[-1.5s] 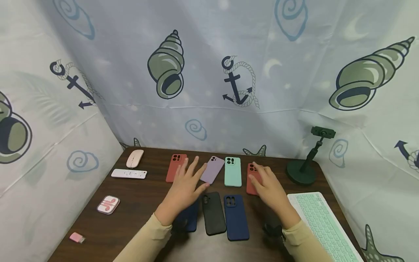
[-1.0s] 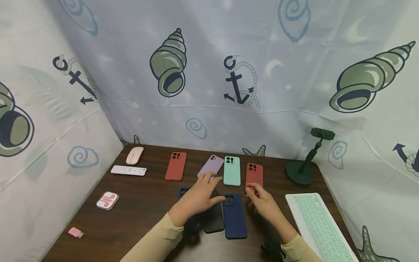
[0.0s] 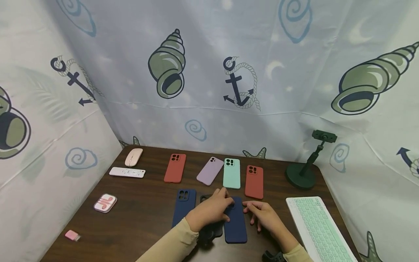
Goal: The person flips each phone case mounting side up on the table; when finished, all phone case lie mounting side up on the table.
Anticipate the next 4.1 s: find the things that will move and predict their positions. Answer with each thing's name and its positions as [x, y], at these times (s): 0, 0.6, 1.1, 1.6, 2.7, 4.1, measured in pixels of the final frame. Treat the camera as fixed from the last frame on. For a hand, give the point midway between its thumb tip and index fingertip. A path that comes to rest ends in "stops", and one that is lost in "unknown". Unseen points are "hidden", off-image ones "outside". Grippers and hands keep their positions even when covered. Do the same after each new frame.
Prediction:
left hand: [227, 211] [227, 209] [235, 203] [235, 199] [225, 204] [210, 195]
right hand: [239, 203] [240, 202] [238, 201] [234, 202] [237, 204] [220, 201]

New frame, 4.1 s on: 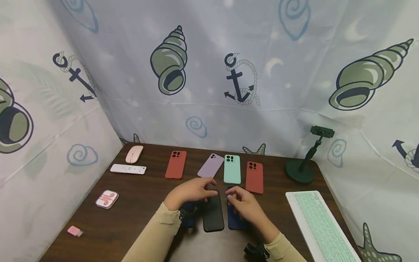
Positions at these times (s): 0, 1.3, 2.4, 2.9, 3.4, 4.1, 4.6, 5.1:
black phone case: [213, 211] [212, 210] [213, 205] [211, 204] [213, 202] stops
left hand: [211, 190] [208, 197] [214, 189] [214, 188] [209, 186] [204, 191] [206, 184] [184, 181]
right hand: [222, 196] [215, 200] [213, 194] [213, 194] [215, 201] [218, 198] [216, 199] [204, 195]

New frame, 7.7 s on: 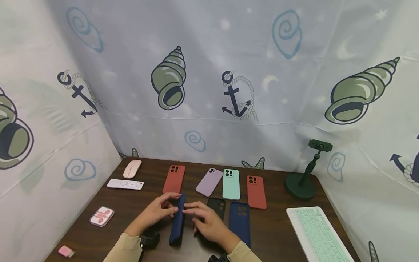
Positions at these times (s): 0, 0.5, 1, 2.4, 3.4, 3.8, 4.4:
left hand: [174, 202] [177, 200] [174, 198] [171, 199] [167, 175] [171, 178] [175, 179]
right hand: [182, 215] [181, 215] [186, 213] [187, 214] [182, 175] stops

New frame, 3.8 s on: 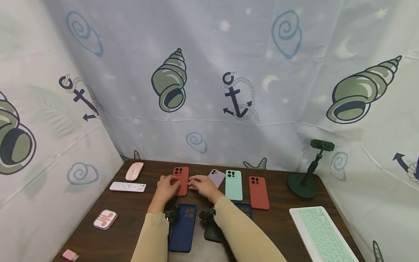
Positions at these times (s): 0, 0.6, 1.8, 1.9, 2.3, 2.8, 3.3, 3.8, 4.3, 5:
left hand: [173, 180] [177, 180] [174, 178] [173, 178] [169, 175] [168, 179] [171, 185] [175, 177] [197, 180] [204, 187]
right hand: [185, 180] [184, 180] [182, 184] [182, 184] [182, 185] [182, 186] [183, 184] [190, 180] [210, 184] [212, 191]

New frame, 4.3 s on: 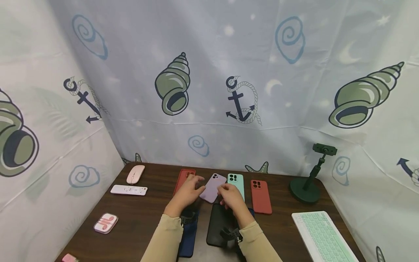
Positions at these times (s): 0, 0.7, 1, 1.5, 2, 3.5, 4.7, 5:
left hand: [199, 183] [206, 190] [207, 192] [208, 192] [206, 188] [199, 191] [224, 185] [228, 186]
right hand: [212, 188] [215, 194] [212, 194] [213, 188] [212, 187] [208, 194] [240, 185] [241, 187]

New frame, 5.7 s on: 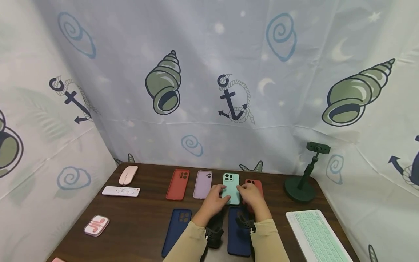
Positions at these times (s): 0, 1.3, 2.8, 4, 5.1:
mint green phone case: [230, 188] [227, 183] [222, 185] stops
left hand: [223, 191] [225, 188] [209, 189] [238, 186] [244, 196]
right hand: [233, 188] [226, 183] [223, 190] [256, 187] [260, 195]

